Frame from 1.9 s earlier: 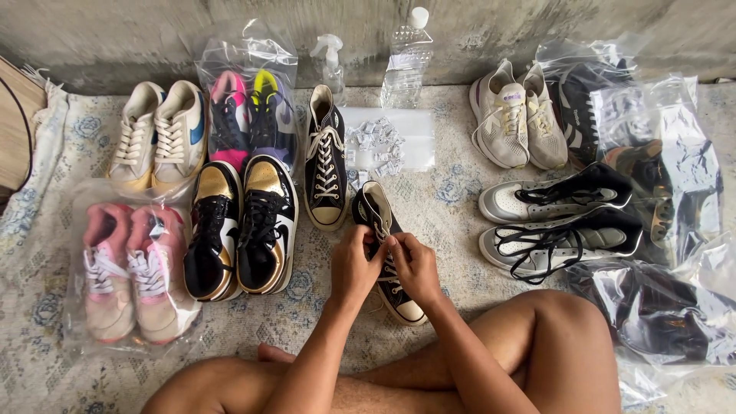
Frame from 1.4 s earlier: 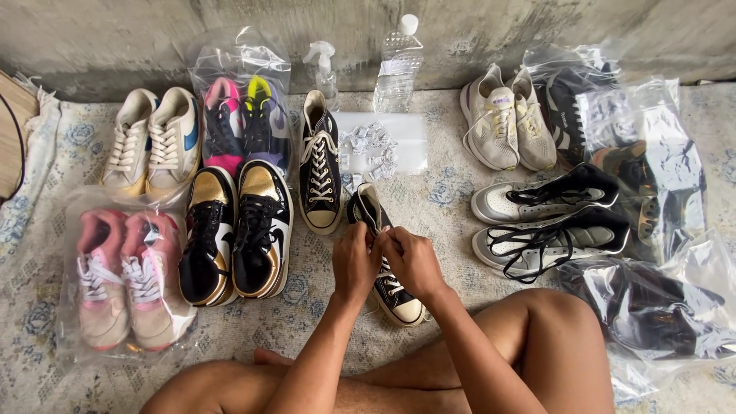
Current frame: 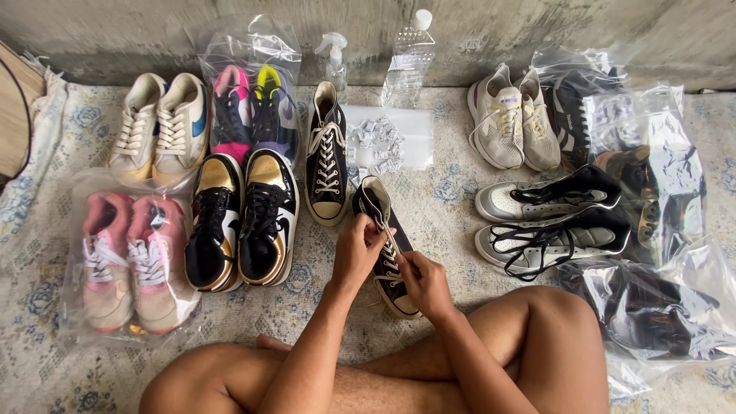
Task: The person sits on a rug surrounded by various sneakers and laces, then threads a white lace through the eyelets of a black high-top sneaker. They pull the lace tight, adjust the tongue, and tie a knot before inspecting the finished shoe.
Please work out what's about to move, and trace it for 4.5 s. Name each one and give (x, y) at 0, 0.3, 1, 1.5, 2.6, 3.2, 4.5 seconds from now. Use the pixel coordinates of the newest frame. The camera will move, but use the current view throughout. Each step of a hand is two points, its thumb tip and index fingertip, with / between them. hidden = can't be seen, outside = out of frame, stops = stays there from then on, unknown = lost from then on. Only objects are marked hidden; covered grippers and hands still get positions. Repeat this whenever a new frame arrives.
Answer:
black high-top sneaker with white laces: (386, 247) (387, 246) (386, 249) (394, 261) (391, 246) (384, 246) (392, 251)
left hand: (393, 232)/(375, 234) (390, 252)/(381, 242) (367, 229)/(381, 234) (376, 239)/(381, 240) (380, 240)/(388, 239) (395, 234)/(377, 237) (403, 309)/(402, 305)
right hand: (401, 258)/(398, 264) (398, 261)/(395, 265) (397, 280)/(395, 281) (408, 290)/(402, 292) (404, 293)/(398, 296) (407, 265)/(404, 277) (412, 303)/(402, 300)

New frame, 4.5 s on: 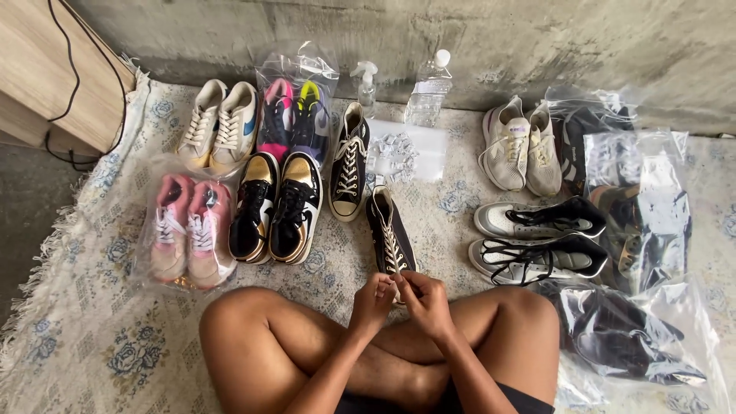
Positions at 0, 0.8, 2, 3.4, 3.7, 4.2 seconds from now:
black high-top sneaker with white laces: (391, 241) (386, 241) (400, 245) (403, 229) (404, 232) (399, 241)
left hand: (395, 288)/(395, 285) (397, 259)/(372, 241) (392, 228)/(389, 230) (398, 224)/(394, 233) (392, 236)/(393, 238) (378, 234)/(392, 241)
right hand: (399, 280)/(393, 278) (382, 305)/(380, 303) (391, 317)/(391, 326) (383, 326)/(392, 332) (391, 314)/(396, 319) (424, 287)/(421, 300)

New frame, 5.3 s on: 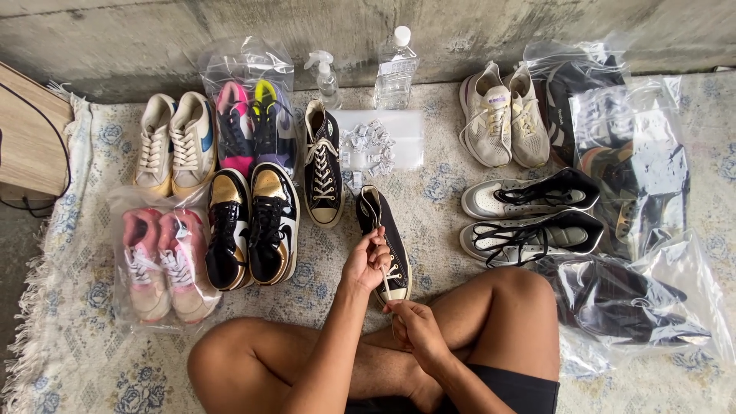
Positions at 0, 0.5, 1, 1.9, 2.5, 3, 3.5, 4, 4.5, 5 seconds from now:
black high-top sneaker with white laces: (384, 246) (383, 251) (381, 256) (382, 258) (383, 257) (380, 254) (369, 249) (375, 253) stops
left hand: (372, 229)/(380, 228) (376, 256)/(382, 246) (379, 300)/(386, 297) (381, 254)/(387, 249) (375, 247)/(381, 243) (372, 289)/(385, 284) (380, 309)/(385, 309) (376, 343)/(374, 356) (287, 255)/(293, 276) (362, 214)/(379, 208)
right hand: (395, 303)/(386, 312) (392, 317)/(385, 327) (383, 345)/(386, 358) (388, 362)/(389, 361) (390, 361)/(392, 362) (377, 330)/(388, 339) (365, 266)/(372, 279) (376, 240)/(383, 234) (359, 274)/(382, 243) (381, 284)/(390, 264)

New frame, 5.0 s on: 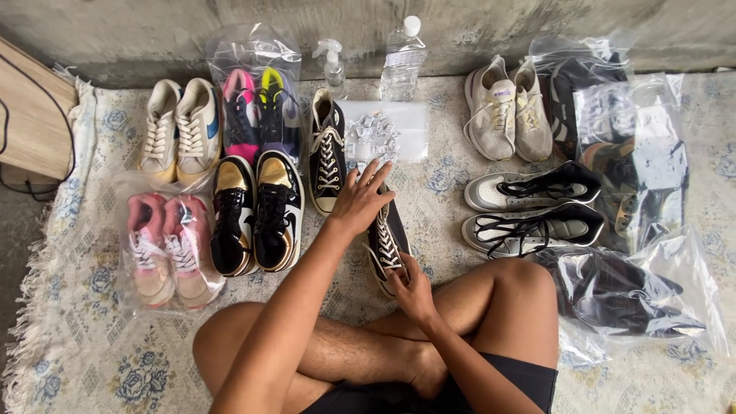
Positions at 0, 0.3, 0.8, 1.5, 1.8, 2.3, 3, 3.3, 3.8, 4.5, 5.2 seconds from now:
black high-top sneaker with white laces: (388, 239) (388, 237) (384, 246) (394, 251) (392, 255) (403, 267) (406, 267) (403, 278) (406, 261) (424, 253) (443, 241)
left hand: (373, 203)/(390, 198) (379, 196)/(382, 200) (387, 217)/(385, 221) (367, 231)/(369, 233) (360, 252)/(363, 252) (353, 287)/(347, 283) (368, 268)/(369, 271) (377, 272)/(370, 288) (380, 260)/(370, 264) (395, 254)/(391, 259) (419, 301)/(406, 288)
right hand: (389, 273)/(398, 254) (397, 280)/(402, 264) (392, 283)/(410, 248) (435, 250)/(447, 241) (457, 238)/(436, 226) (419, 255)/(403, 240) (430, 261)/(404, 259) (419, 276)/(400, 286) (424, 248)/(426, 239) (414, 285)/(442, 244) (446, 256)/(469, 244)

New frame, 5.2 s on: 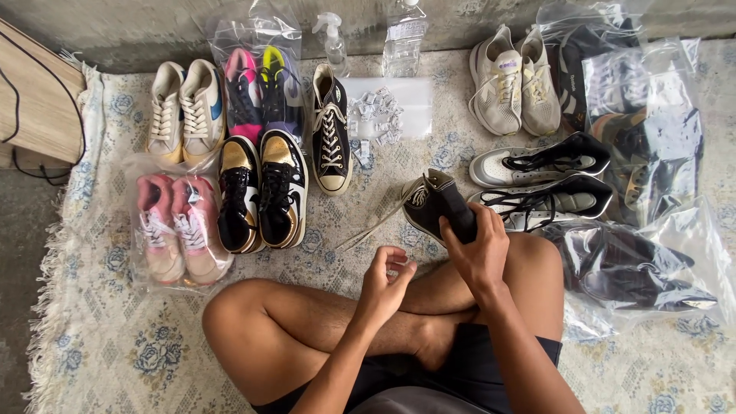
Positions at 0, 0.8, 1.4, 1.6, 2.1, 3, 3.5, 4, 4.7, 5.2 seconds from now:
black high-top sneaker with white laces: (440, 207) (411, 236) (412, 238) (410, 237) (409, 241) (426, 242) (432, 234) (412, 271) (430, 256) (429, 241)
left hand: (417, 266)/(404, 255) (344, 237)/(332, 222) (338, 240)/(336, 226) (344, 244)/(330, 228) (361, 262)/(335, 228) (377, 291)/(374, 266) (422, 321)/(396, 273) (377, 233)/(381, 225) (383, 223)/(397, 233) (388, 200)/(390, 216)
right hand: (443, 222)/(466, 210) (467, 230)/(463, 234) (472, 232)/(472, 238) (465, 227)/(465, 233) (470, 218)/(466, 229) (456, 235)/(489, 187) (453, 230)/(459, 203) (439, 241)/(457, 200) (458, 251)/(477, 204) (417, 280)/(465, 232)

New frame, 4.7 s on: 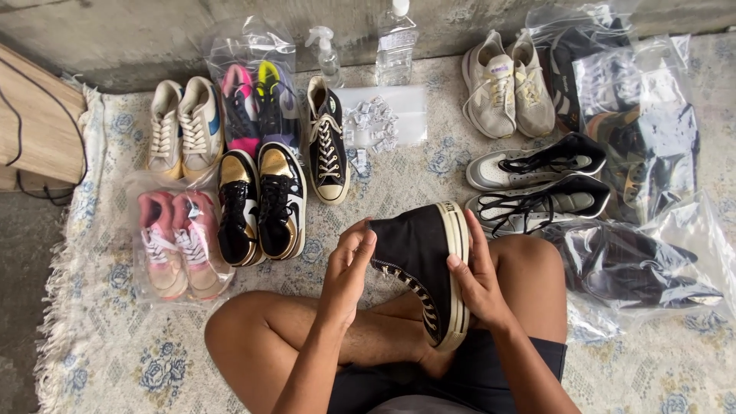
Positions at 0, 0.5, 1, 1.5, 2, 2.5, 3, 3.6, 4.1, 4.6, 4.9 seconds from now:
black high-top sneaker with white laces: (423, 265) (421, 250) (405, 266) (405, 259) (392, 236) (381, 233) (365, 231) (374, 233) (393, 209) (400, 244) (405, 254)
left hand: (374, 234)/(388, 243) (378, 211)/(381, 227) (391, 232)/(381, 241) (384, 211)/(379, 214) (395, 256)/(359, 222) (382, 246)/(338, 214) (346, 252)/(314, 230) (318, 236)/(312, 217) (436, 254)/(384, 212) (410, 263)/(388, 240) (398, 255)/(385, 239)
right hand: (451, 259)/(468, 211) (412, 289)/(457, 239) (395, 300)/(409, 278) (387, 295)/(406, 272) (380, 288)/(398, 237) (379, 283)/(385, 231) (413, 255)/(428, 226) (431, 282)/(422, 246) (418, 277)/(440, 234) (417, 247)/(419, 228) (428, 252)/(417, 237)

